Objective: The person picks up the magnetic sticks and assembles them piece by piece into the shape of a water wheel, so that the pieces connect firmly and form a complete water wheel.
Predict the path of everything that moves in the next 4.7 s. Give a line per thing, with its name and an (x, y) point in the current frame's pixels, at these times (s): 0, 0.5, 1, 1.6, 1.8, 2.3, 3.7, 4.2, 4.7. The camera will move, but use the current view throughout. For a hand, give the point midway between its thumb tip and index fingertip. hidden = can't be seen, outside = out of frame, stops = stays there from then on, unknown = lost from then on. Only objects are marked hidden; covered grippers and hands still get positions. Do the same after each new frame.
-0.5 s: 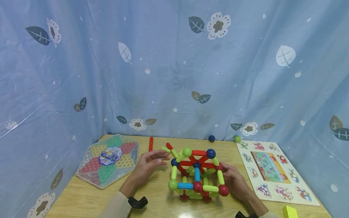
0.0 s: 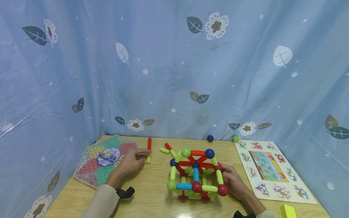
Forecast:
lime green magnetic stick: (148, 159) (157, 169) (165, 159) (206, 179) (208, 184) stops
red magnetic stick: (149, 147) (149, 147) (149, 147) (149, 147) (149, 147) (149, 147) (149, 147) (158, 160) (157, 159)
red magnetic stick: (149, 140) (144, 153) (155, 151) stops
left hand: (148, 157) (159, 169) (166, 161) (209, 183) (212, 187) (211, 187) (153, 159) (157, 163) (160, 161)

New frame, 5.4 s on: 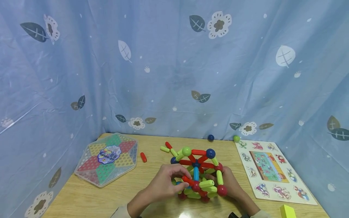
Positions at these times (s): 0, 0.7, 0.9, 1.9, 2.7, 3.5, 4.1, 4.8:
lime green magnetic ball: (237, 139) (237, 139) (237, 139) (237, 139) (237, 139) (236, 137) (218, 159) (179, 174)
left hand: (192, 183) (170, 161) (181, 172) (184, 174) (184, 172) (184, 173) (184, 172) (180, 173)

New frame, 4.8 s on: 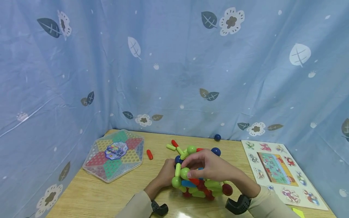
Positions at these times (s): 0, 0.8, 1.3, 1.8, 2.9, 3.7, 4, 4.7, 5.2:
dark blue magnetic ball: (217, 137) (217, 137) (217, 137) (217, 137) (220, 138) (227, 177) (223, 178) stops
left hand: (187, 172) (185, 172) (185, 171) (184, 171) (184, 171) (184, 172) (184, 172) (185, 172) (180, 169)
right hand: (186, 173) (211, 167) (246, 151) (235, 138) (223, 137) (230, 173) (226, 176) (237, 162) (217, 174)

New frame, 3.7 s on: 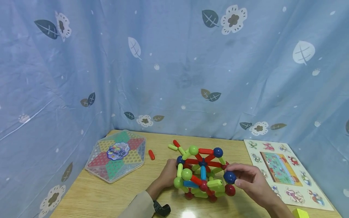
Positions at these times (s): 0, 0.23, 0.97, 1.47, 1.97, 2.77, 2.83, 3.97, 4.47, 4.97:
red magnetic stick: (152, 154) (152, 154) (152, 154) (152, 154) (152, 154) (163, 156) (166, 159) (183, 178) (188, 180) (188, 182)
lime green magnetic ball: (187, 174) (187, 174) (187, 174) (187, 174) (187, 174) (187, 174) (187, 174) (191, 180) (197, 175) (197, 175)
left hand: (186, 172) (186, 172) (187, 172) (182, 170) (152, 155) (165, 159) (167, 158) (186, 180) (192, 183) (193, 185)
right hand: (232, 174) (228, 177) (239, 162) (219, 174) unknown

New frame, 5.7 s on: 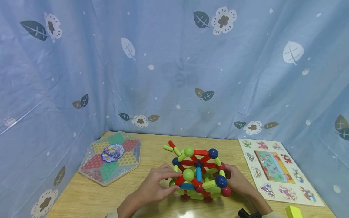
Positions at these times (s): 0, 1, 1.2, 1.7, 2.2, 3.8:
lime green magnetic stick: (168, 148) (169, 149) (167, 151) (172, 155) (186, 164) (163, 159)
left hand: (182, 182) (171, 152) (168, 152) (173, 152) (187, 160) (169, 164)

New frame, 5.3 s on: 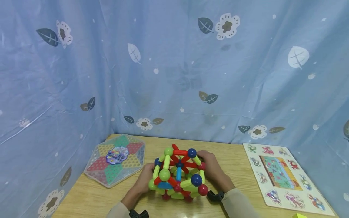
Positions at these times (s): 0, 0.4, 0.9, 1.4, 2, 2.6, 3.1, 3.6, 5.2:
lime green magnetic stick: hidden (211, 162) (211, 173) (202, 181) (198, 185) stops
left hand: (166, 174) (155, 163) (190, 170) (199, 181) (196, 181) (154, 151) (168, 170) stops
right hand: (194, 160) (213, 160) (212, 171) (204, 180) (197, 184) (212, 166) (197, 153) (181, 152) (213, 146)

